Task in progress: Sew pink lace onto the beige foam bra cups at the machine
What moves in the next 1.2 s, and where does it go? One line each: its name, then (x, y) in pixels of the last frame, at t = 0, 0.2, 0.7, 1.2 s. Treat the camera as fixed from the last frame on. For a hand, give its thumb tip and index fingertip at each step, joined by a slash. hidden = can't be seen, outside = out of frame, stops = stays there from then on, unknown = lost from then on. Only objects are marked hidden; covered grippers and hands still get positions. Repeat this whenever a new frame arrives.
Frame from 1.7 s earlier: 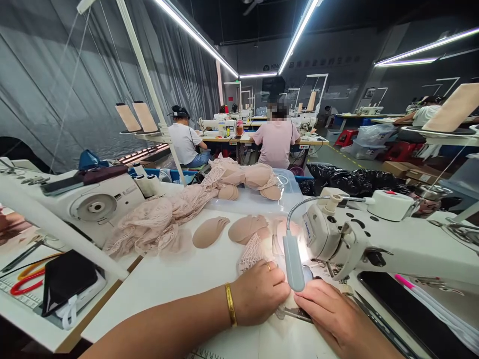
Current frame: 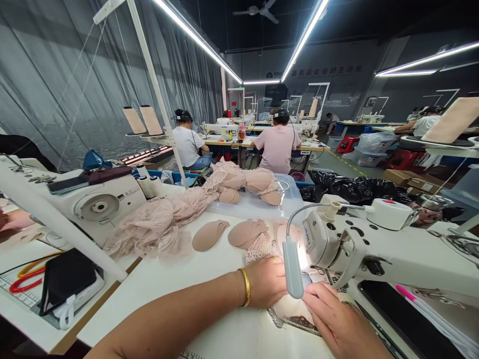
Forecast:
left hand: (289, 292)/(285, 289) (289, 291)/(288, 289) (290, 288)/(290, 284) (277, 282)/(282, 284)
right hand: (316, 305)/(297, 296) (314, 305)/(301, 302) (315, 305)/(303, 306) (305, 306)/(297, 295)

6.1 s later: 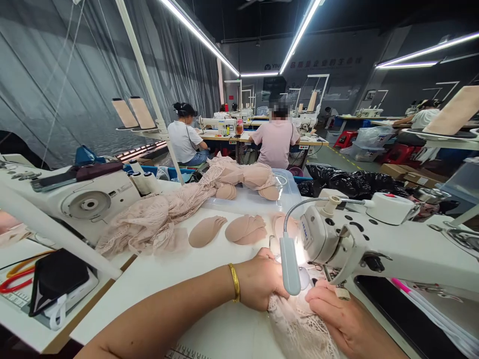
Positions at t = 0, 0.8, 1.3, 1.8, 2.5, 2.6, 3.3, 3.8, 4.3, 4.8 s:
beige foam bra cup: (298, 307) (300, 306) (297, 305) (295, 289) (301, 293) stops
pink lace piece: (301, 324) (303, 316) (300, 314) (295, 291) (301, 297) stops
right hand: (322, 304)/(321, 322) (323, 292)/(311, 279) (325, 293)/(310, 281) (312, 301)/(300, 301) (321, 281)/(309, 282) (323, 283)/(311, 285) (312, 294)/(299, 279) (312, 293)/(297, 275) (325, 297)/(310, 282) (326, 299)/(309, 279)

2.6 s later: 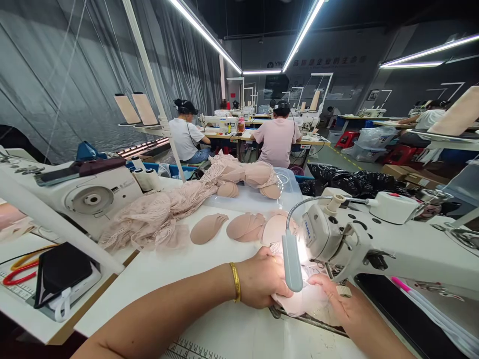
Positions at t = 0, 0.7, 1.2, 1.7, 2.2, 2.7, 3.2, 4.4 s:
beige foam bra cup: (301, 291) (298, 293) (300, 293) (299, 292) (299, 292) (300, 289) (290, 273) (276, 239)
pink lace piece: (301, 294) (298, 295) (300, 295) (299, 294) (299, 294) (300, 291) (290, 273) (275, 239)
left hand: (275, 295)/(279, 299) (273, 276)/(281, 284) (275, 281)/(283, 283) (273, 278)/(278, 280) (275, 281)/(280, 282) (280, 282)/(277, 282) (287, 308)/(277, 306) (251, 214)/(254, 216)
right hand: (323, 281)/(311, 283) (312, 292)/(299, 276) (312, 290)/(298, 273) (325, 295)/(311, 280) (326, 296)/(309, 277) (319, 292)/(312, 283) unknown

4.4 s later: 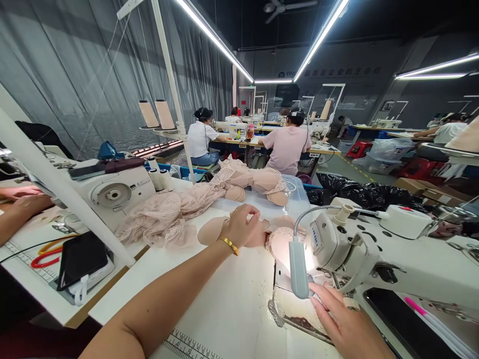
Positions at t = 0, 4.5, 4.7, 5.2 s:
pink lace piece: hidden (264, 327) (269, 337) outside
left hand: (258, 219)/(261, 221) (240, 280)/(242, 259) (281, 312)/(271, 296) outside/(264, 327)
right hand: (317, 301)/(308, 285) outside/(338, 335) (296, 345)/(296, 321) (301, 337)/(291, 308)

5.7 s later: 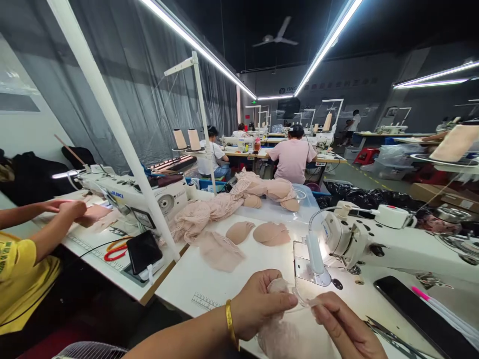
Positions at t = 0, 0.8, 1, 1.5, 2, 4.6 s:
pink lace piece: (288, 324) (283, 315) (283, 314) (285, 327) (284, 243) (294, 249)
beige foam bra cup: (239, 231) (243, 232) (244, 234) (279, 295) (292, 257) (311, 261)
left hand: (300, 298)/(286, 297) (247, 227)/(245, 226) (248, 227)/(250, 231) (294, 297)/(293, 279) unknown
right hand: (316, 306)/(312, 314) (310, 285)/(301, 284) (314, 281)/(300, 281) (298, 291)/(298, 300) (323, 292)/(310, 284) unknown

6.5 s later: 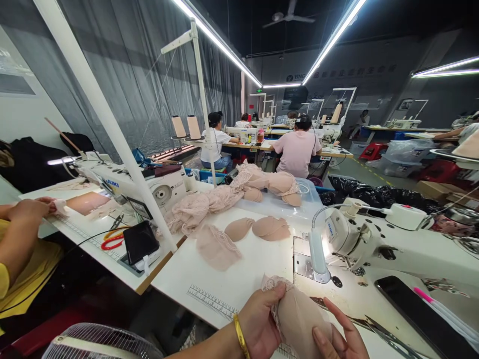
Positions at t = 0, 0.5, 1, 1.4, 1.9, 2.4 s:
pink lace piece: (293, 317) (299, 318) (309, 321) (308, 306) (309, 305) (311, 303)
beige foam bra cup: (301, 321) (305, 322) (316, 312) (315, 292) (316, 289) (315, 287)
left hand: (289, 281)/(296, 293) (298, 288)/(304, 293) outside/(293, 335) (309, 314)/(301, 305) (317, 322)/(302, 304) unknown

